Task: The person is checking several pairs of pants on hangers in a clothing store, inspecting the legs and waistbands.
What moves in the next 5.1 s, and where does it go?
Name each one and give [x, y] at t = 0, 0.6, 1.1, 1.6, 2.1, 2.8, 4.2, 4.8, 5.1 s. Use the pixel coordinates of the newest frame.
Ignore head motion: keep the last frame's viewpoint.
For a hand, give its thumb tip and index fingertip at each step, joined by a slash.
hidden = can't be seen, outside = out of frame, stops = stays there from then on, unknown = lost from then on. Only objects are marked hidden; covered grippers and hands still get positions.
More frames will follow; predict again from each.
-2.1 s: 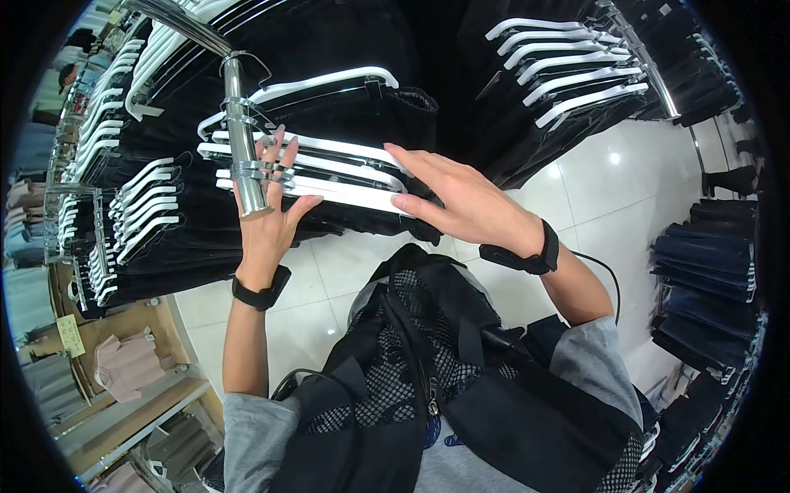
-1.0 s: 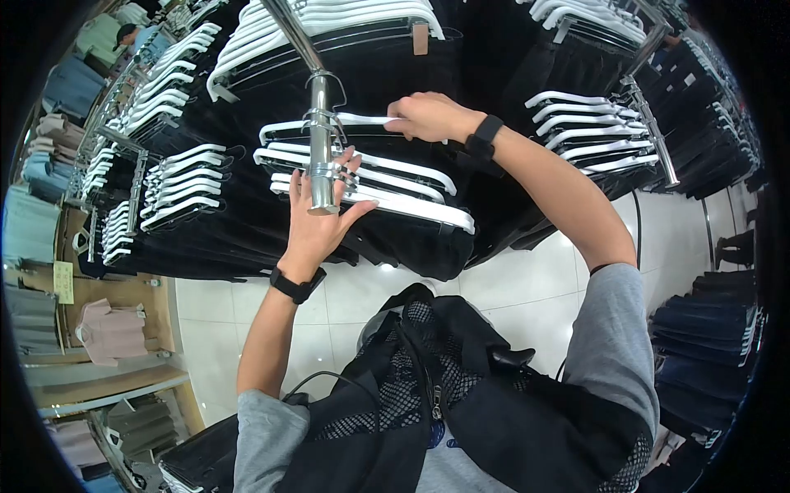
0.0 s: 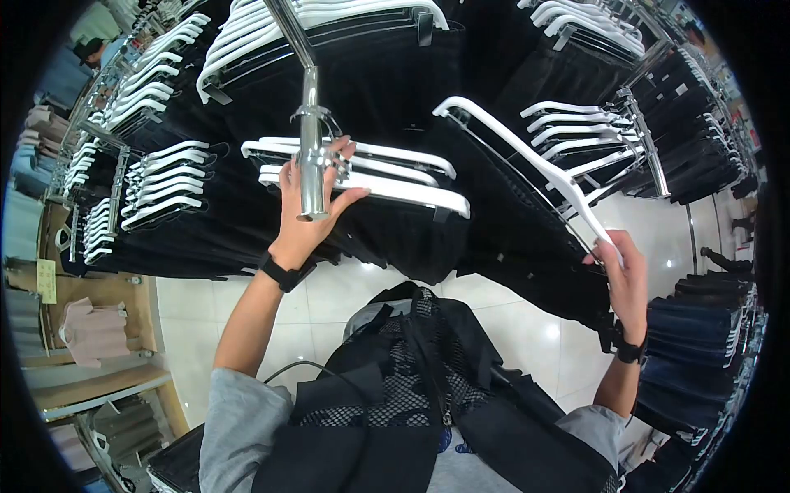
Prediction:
black pants on white hanger: [518, 222] [553, 255] [506, 279] [420, 274] [404, 308] [301, 398] [264, 375] [247, 387] [293, 385]
bunch of black pants on white hangers: [364, 203] [354, 171] [348, 180] [340, 180] stops
left hand: [358, 189]/[350, 145] [360, 138]/[337, 111] [334, 157]/[319, 136] [334, 256]/[347, 250] [317, 289]/[309, 310] [162, 377]/[180, 397] [154, 405]/[175, 421] [286, 444]/[274, 433] [309, 441]/[297, 423]
right hand: [603, 240]/[596, 236] [685, 293]/[680, 290] [635, 287]/[637, 276] [524, 244]/[527, 232] [493, 244]/[492, 229] [429, 317]/[415, 259] [340, 352]/[344, 322] [244, 413]/[255, 392] [312, 382]/[301, 367]

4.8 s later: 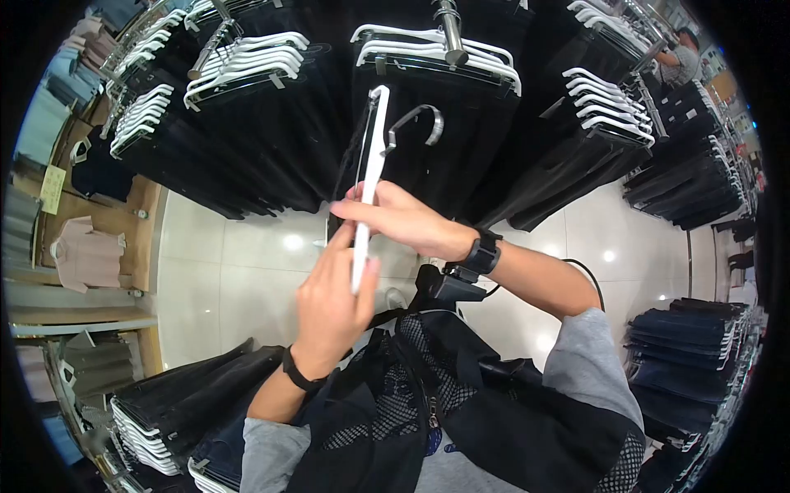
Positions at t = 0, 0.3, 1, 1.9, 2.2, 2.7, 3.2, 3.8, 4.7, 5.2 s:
black pants on white hanger: [355, 173] [387, 207] [420, 139] [452, 110] [443, 116] [438, 129] [425, 128] [426, 132] [387, 144] [376, 139]
left hand: [375, 260]/[361, 245] [400, 265]/[396, 233] [386, 90]/[376, 97] [434, 72]/[423, 61] [445, 76]/[441, 67] [438, 71]/[438, 64] [335, 109]/[338, 102] [345, 146]/[331, 129] [322, 134]/[335, 137] [312, 135]/[326, 139]
right hand: [336, 207]/[341, 207] [418, 194]/[400, 190] [477, 93]/[461, 99] [508, 104]/[504, 102] [487, 126]/[483, 132] [484, 152]/[481, 156] [463, 143]/[461, 140] [371, 138]/[375, 139] [392, 161]/[396, 171] [384, 135]/[380, 149]

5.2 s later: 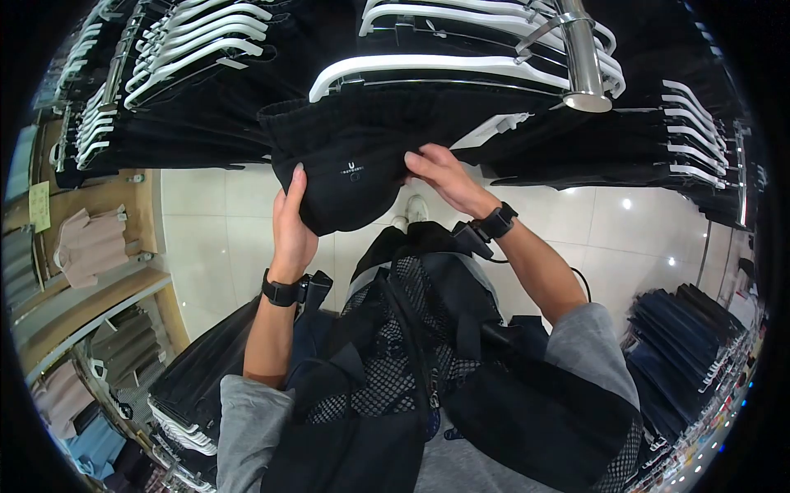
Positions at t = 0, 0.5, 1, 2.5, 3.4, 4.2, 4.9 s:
black pants on white hanger: [395, 138] [391, 149] [395, 143] [369, 134] [388, 182] [389, 189] [378, 178]
left hand: [296, 165]/[319, 153] [273, 166]/[298, 165] [279, 153]/[303, 161] [256, 104]/[274, 108] [254, 132]/[281, 111] [320, 233]/[339, 210] [332, 243]/[345, 204]
right hand: [408, 147]/[402, 159] [418, 140]/[448, 172] [432, 122]/[436, 145] [434, 184]/[413, 175] [415, 295]/[424, 247] [385, 270]/[411, 227] [353, 255]/[381, 210]

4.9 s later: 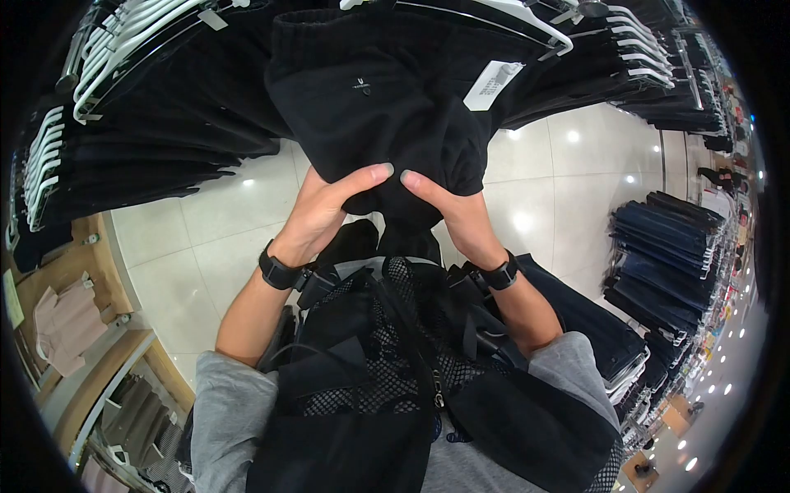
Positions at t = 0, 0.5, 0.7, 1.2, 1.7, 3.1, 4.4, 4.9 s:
black pants on white hanger: [395, 111] [397, 105] [395, 105] [396, 106] [380, 116] [423, 116] [448, 134] [445, 161]
left hand: [384, 169]/[378, 134] [386, 158]/[381, 127] [383, 156]/[380, 125] [376, 143]/[372, 118] [277, 101]/[294, 93] [276, 120]/[323, 111] [324, 147]/[365, 132] [290, 182]/[356, 138]
right hand: [408, 179]/[416, 134] [410, 178]/[417, 135] [407, 178]/[412, 141] [407, 178]/[415, 143] [482, 162]/[467, 143] [577, 187]/[506, 134] [558, 190]/[510, 142] [510, 226]/[478, 173]

